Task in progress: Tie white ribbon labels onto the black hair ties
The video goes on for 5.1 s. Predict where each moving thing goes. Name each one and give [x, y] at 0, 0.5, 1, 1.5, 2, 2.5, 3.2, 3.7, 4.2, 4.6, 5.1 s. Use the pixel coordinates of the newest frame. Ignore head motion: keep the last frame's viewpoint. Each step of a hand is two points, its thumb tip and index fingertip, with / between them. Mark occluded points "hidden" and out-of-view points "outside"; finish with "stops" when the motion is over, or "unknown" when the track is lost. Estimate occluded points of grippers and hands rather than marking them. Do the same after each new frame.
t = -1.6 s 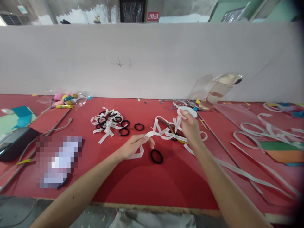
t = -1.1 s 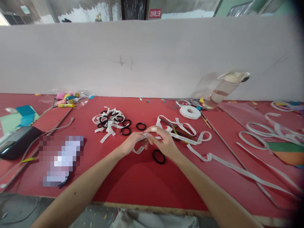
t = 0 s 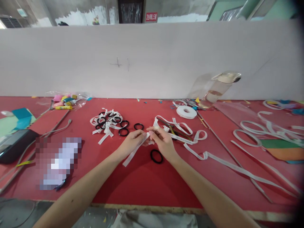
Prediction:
white printed ribbon strip: [144, 139] [148, 144] [138, 145] [141, 147] [140, 145] [139, 144] [136, 141] [132, 132] [135, 134] [143, 138] [142, 149]
left hand: [149, 132]/[147, 138] [153, 152]/[153, 155] [147, 137]/[157, 158] [154, 149]/[160, 162] [152, 148]/[156, 155] [148, 145]/[159, 150] [146, 140]/[154, 131] [127, 119]/[146, 123] [140, 126]/[142, 120] [143, 133]/[139, 127] [154, 155]/[162, 154]
right hand: [150, 131]/[148, 131] [148, 135]/[144, 134] [147, 138]/[139, 140] [145, 142]/[137, 138] [147, 141]/[139, 135] [144, 140]/[144, 147] [144, 136]/[146, 145] [143, 137]/[144, 146] [142, 142]/[137, 147] [149, 137]/[144, 144] [148, 135]/[144, 140]

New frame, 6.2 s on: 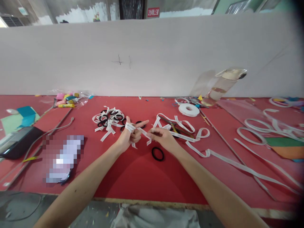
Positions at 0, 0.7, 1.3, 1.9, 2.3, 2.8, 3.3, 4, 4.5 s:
white printed ribbon strip: [135, 129] [153, 147] [142, 135] [144, 146] [135, 134] [139, 136] [146, 143] [137, 132] [139, 131]
left hand: [131, 117]/[149, 124] [161, 152]/[161, 183] [149, 131]/[162, 147] [159, 154]/[165, 166] [141, 123]/[157, 130] [149, 137]/[158, 130] [154, 138]/[173, 160] [140, 124]/[152, 120] [141, 123]/[146, 122]
right hand: [147, 134]/[148, 137] [159, 123]/[158, 123] [169, 122]/[165, 115] [146, 137]/[142, 140] [148, 133]/[148, 138] [151, 130]/[151, 133] [155, 126]/[154, 129] [148, 135]/[148, 136] [144, 138]/[148, 143]

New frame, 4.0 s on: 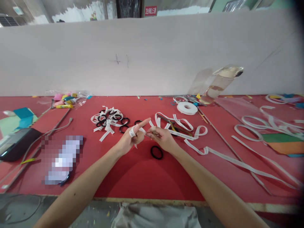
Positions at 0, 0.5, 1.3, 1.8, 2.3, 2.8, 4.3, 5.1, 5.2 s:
white printed ribbon strip: [135, 132] [138, 131] [145, 145] [134, 134] [139, 134] [136, 131] [142, 133] [142, 139] [142, 139]
left hand: [138, 123]/[151, 119] [140, 123]/[144, 121] [157, 152]/[158, 152] [137, 122]/[154, 134] [142, 125]/[151, 128] [142, 123]/[145, 117] [148, 133]/[151, 133] [142, 142]/[144, 145] [142, 143]/[142, 147]
right hand: [147, 134]/[147, 135] [143, 137]/[147, 142] [149, 132]/[146, 137] [145, 141]/[143, 137] [143, 138]/[145, 142] [137, 147]/[132, 143] [148, 141]/[142, 136] [142, 139]/[141, 137] [142, 140]/[144, 141]

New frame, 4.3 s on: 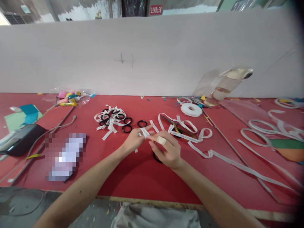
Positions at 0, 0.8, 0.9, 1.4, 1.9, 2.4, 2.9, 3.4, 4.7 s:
white printed ribbon strip: [145, 134] [145, 139] [145, 139] [149, 144] [148, 142] [148, 140] [155, 150] [155, 152] [147, 139]
left hand: [151, 134]/[154, 133] [145, 143]/[147, 145] [145, 143]/[145, 147] [159, 147]/[144, 150] [155, 135]/[168, 152] [155, 134]/[170, 147] [168, 157]/[171, 153] [165, 156]/[172, 157] [154, 131]/[171, 144]
right hand: [151, 142]/[146, 136] [145, 140]/[145, 137] [145, 140]/[147, 141] [151, 134]/[151, 132] [154, 128]/[154, 130] [155, 127]/[156, 130] [154, 131]/[154, 133] [157, 132]/[158, 135] [157, 126]/[156, 128]

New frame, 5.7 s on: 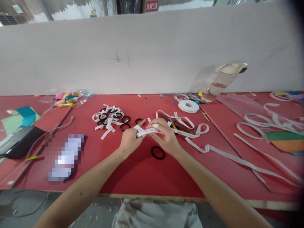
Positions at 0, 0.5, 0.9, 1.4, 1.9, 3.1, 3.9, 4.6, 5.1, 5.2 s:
white printed ribbon strip: [143, 132] [140, 130] [139, 129] [138, 130] [145, 136] [147, 139] [144, 135] stops
left hand: [140, 134]/[144, 123] [136, 133]/[140, 120] [139, 128]/[142, 121] [140, 125]/[143, 121] [153, 143]/[150, 144] [153, 130]/[170, 146] [151, 126]/[146, 139] [151, 127]/[147, 140] [152, 129]/[152, 140] [152, 129]/[153, 139]
right hand: [149, 132]/[146, 130] [143, 134]/[142, 130] [145, 132]/[143, 131] [142, 135]/[141, 132] [149, 131]/[147, 132] [152, 122]/[151, 120] [146, 135]/[146, 136] stops

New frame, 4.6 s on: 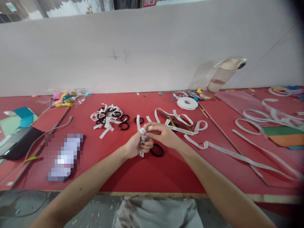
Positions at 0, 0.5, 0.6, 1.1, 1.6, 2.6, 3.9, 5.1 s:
white printed ribbon strip: [143, 133] [143, 134] [143, 134] [142, 134] [142, 133] [144, 139] [146, 142] [148, 146]
black hair tie: [157, 150] [157, 150] [157, 150] [157, 150] [157, 150] [157, 150] hidden [143, 138]
left hand: [150, 125]/[145, 138] [150, 127]/[151, 138] [150, 127]/[151, 137] [145, 123]/[150, 138] [147, 123]/[155, 138] [150, 129]/[165, 148] [153, 132]/[171, 153] [156, 138]/[173, 163]
right hand: [144, 134]/[145, 136] [143, 135]/[146, 137] [143, 135]/[145, 136] [144, 133]/[144, 136] [154, 119]/[146, 126] [145, 129]/[143, 136] [150, 138]/[150, 139] [146, 134]/[143, 135]

